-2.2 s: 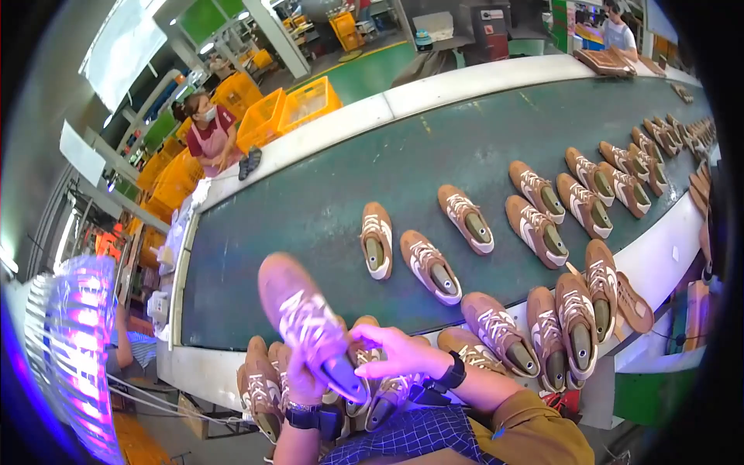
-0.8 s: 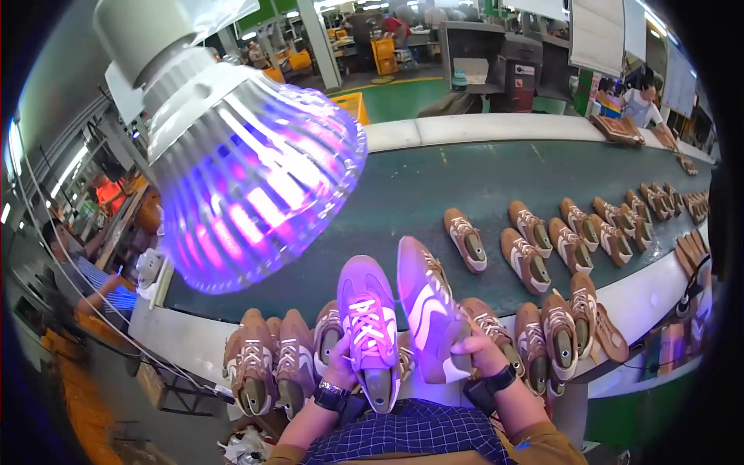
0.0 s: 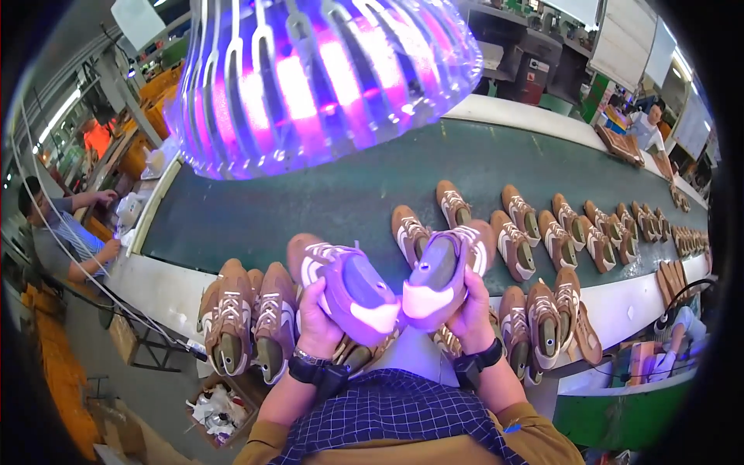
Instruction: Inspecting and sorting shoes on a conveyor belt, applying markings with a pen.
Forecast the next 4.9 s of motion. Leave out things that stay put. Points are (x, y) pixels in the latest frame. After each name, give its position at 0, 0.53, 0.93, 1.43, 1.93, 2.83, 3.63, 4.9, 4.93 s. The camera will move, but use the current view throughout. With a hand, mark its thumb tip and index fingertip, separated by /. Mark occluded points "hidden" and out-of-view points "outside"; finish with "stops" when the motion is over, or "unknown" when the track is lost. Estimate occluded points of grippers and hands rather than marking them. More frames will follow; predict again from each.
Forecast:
brown sneaker with white laces: (343, 291) (339, 271) (344, 269) (343, 269) (343, 267) (343, 263) (344, 264) (351, 319) (350, 321)
brown sneaker with white laces: (445, 274) (459, 271) (458, 271) (457, 273) (456, 275) (455, 270) (459, 272) (438, 311) (438, 312)
right hand: (468, 269)/(444, 258) (467, 273)/(450, 262) (465, 274)/(449, 264) (464, 276)/(448, 266) (462, 278)/(449, 268) (462, 275)/(444, 267) (462, 280)/(446, 270) (463, 299)/(428, 291) (464, 300)/(429, 291)

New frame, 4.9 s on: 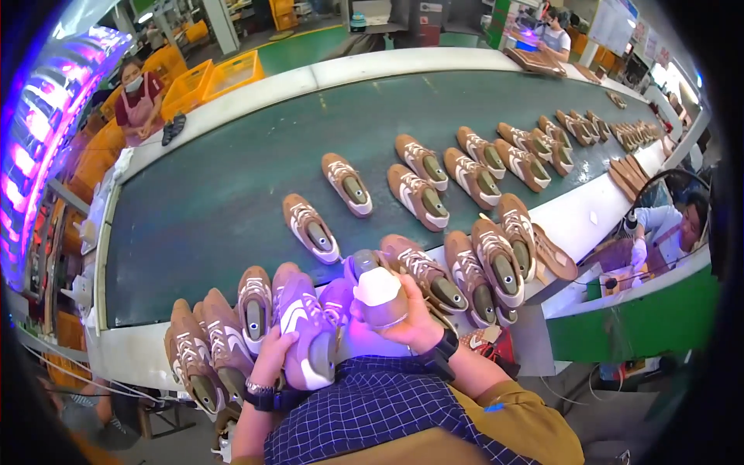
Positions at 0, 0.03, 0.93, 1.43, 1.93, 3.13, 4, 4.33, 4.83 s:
brown sneaker with white laces: (375, 293) (376, 294) (382, 325) (357, 313) (355, 317) (365, 336) (372, 349) (370, 359) (376, 361)
thin silver marking pen: hidden hidden hidden hidden (570, 242) (397, 356) (440, 292) (422, 302) (419, 301)
left hand: (290, 328)/(297, 322) (292, 333)/(296, 327) (391, 354)/(374, 291) (379, 336)/(336, 285) (371, 334)/(347, 295) (377, 361)/(349, 309) (389, 371)/(371, 329) (385, 379)/(370, 340) (388, 381)/(373, 342)
right hand: (401, 270)/(363, 274) (403, 270)/(364, 274) (515, 290)/(510, 290) (533, 252)/(540, 249) (577, 240)/(579, 228) (388, 359)/(396, 330) (418, 297)/(404, 310) (398, 320)/(396, 323) (391, 321)/(394, 321)

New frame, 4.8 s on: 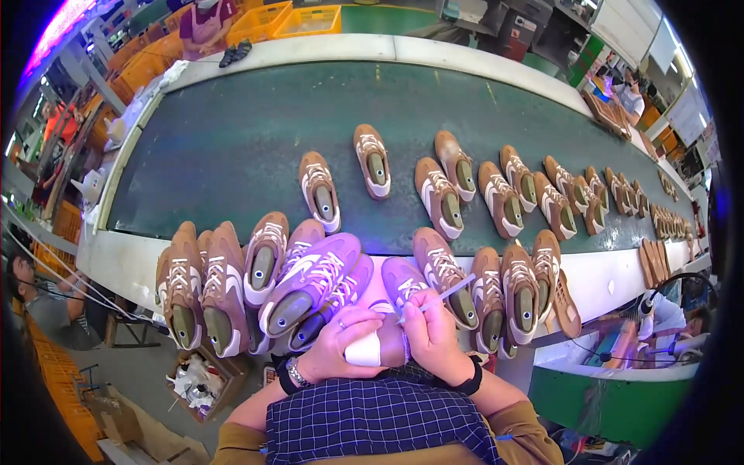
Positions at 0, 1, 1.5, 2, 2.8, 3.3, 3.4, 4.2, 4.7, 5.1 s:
brown sneaker with white laces: (377, 342) (378, 336) (375, 329) (373, 329) (373, 322) (373, 318) (373, 317) (370, 306) (382, 311) (389, 312)
thin silver marking pen: (441, 296) (445, 301) (449, 306) (446, 296) (450, 316) (450, 316) (450, 320) (443, 328) (459, 298) (467, 301)
left hand: (381, 366)/(381, 322) (383, 360)/(383, 317) (383, 352)/(381, 308) (382, 352)/(380, 309) (382, 345)/(378, 302) (381, 341)/(377, 298) (381, 340)/(377, 296) (380, 330)/(373, 286) (383, 340)/(390, 293) (387, 342)/(398, 296)
right hand: (407, 307)/(409, 308) (413, 308)/(414, 309) (413, 310)/(414, 312) (410, 303)/(410, 304) (409, 314)/(413, 313) (411, 311)/(412, 311) (409, 314)/(413, 314) (404, 316)/(411, 313) (434, 298)/(430, 299) (433, 302)/(433, 305)

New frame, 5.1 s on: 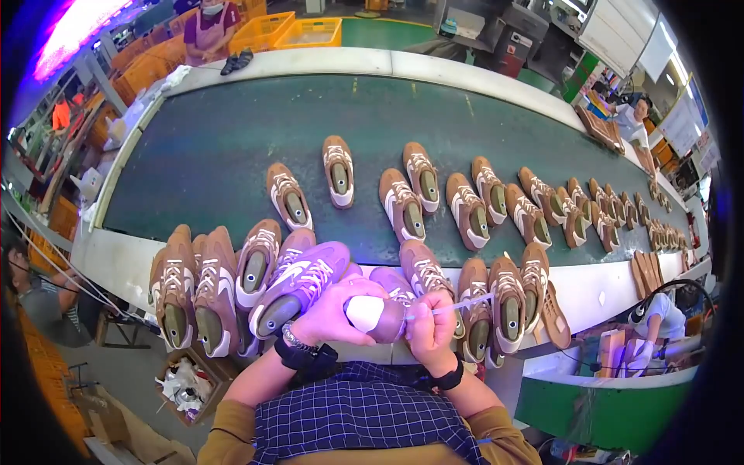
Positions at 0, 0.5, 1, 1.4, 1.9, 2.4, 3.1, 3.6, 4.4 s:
brown sneaker with white laces: (299, 288) (299, 288) (307, 288) (313, 285) (319, 256) (289, 295) (287, 267) stops
brown sneaker with white laces: (375, 315) (368, 336) (385, 366) (390, 368) (406, 318) (405, 305) (432, 286) (423, 280) (414, 276)
left hand: (373, 344)/(385, 300) (378, 356)/(387, 309) (309, 325)/(292, 277) (301, 319)/(290, 281) (296, 334)/(280, 257) (268, 315)/(288, 283) (259, 267)/(273, 248) (265, 268)/(277, 247) (266, 266)/(279, 249)
right hand: (418, 307)/(418, 310) (452, 301)/(442, 306) (420, 352)/(388, 360) (428, 351)/(399, 351) (424, 329)/(400, 291) (419, 309)/(398, 278) (434, 288)/(413, 268) (427, 285)/(409, 267) (420, 283)/(403, 270)

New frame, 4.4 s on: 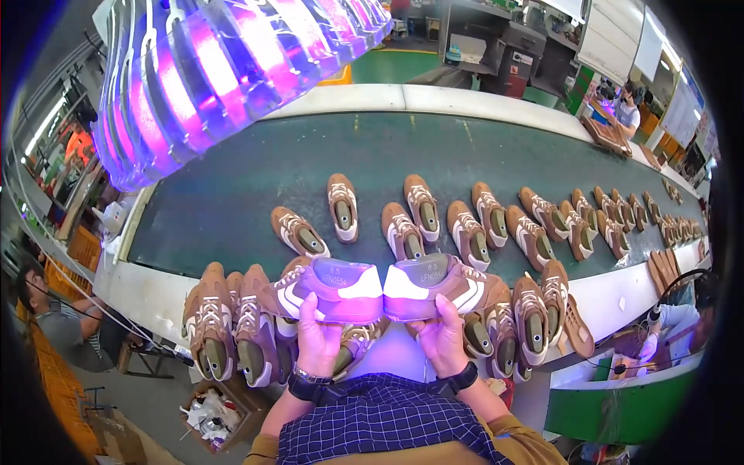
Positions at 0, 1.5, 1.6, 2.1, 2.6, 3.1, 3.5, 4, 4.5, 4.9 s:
brown sneaker with white laces: (329, 292) (313, 298) (275, 266) (210, 227) stops
brown sneaker with white laces: (442, 288) (432, 299) (428, 305) (377, 239) (319, 145) stops
brown sneaker with white laces: (299, 232) (299, 232) (299, 232) (299, 232) (287, 236) (283, 200) (253, 312) (253, 318) (361, 324) (386, 328)
brown sneaker with white laces: (342, 207) (342, 207) (342, 207) (342, 207) (342, 207) (299, 206) (288, 205) (321, 218) (418, 310) (466, 323)
left hand: (311, 294)/(318, 279) (284, 293)/(305, 279) (242, 256)/(273, 246) (222, 246)/(234, 247) (229, 316)/(243, 305) (243, 319)/(248, 300) (245, 334)/(259, 307) (235, 337)/(257, 318) (335, 331)/(373, 311) (355, 332)/(395, 306)
right hand: (441, 297)/(426, 288) (443, 312)/(419, 293) (441, 316)/(417, 301) (379, 234)/(353, 235) (295, 246)/(308, 235) (294, 209)/(296, 201) (317, 215)/(337, 205) (366, 225)/(364, 224) (443, 343)/(442, 307) (465, 325)/(438, 309)

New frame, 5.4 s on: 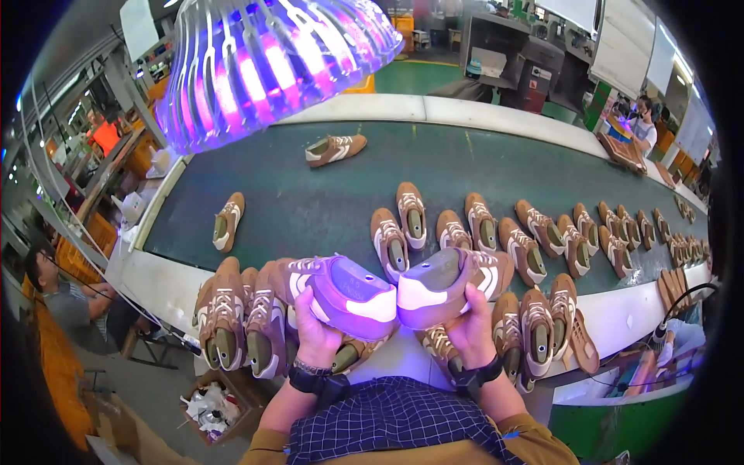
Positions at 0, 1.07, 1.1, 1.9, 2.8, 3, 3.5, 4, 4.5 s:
brown sneaker with white laces: (335, 296) (349, 282) (350, 283) (343, 282) (350, 320) (358, 320) (392, 304) stops
brown sneaker with white laces: (451, 286) (458, 293) (458, 293) (463, 296) (426, 317) (430, 325) (424, 341) (421, 318) (407, 337)
thin silver marking pen: hidden hidden hidden hidden hidden hidden hidden (470, 351) (470, 334)
left hand: (307, 288)/(322, 268) (319, 281)/(336, 265) (319, 281)/(336, 264) (318, 281)/(330, 268) (340, 324)/(346, 316) (332, 338)/(323, 311) (436, 361)/(441, 303) (437, 339)/(419, 280) (419, 362)/(415, 318)
right hand: (470, 286)/(455, 272) (474, 292)/(461, 282) (474, 292)/(461, 282) (472, 297)/(463, 287) (454, 296)/(422, 293) (457, 304)/(423, 303) (451, 330)/(419, 341) (446, 336)/(454, 313) (455, 328)/(450, 315)

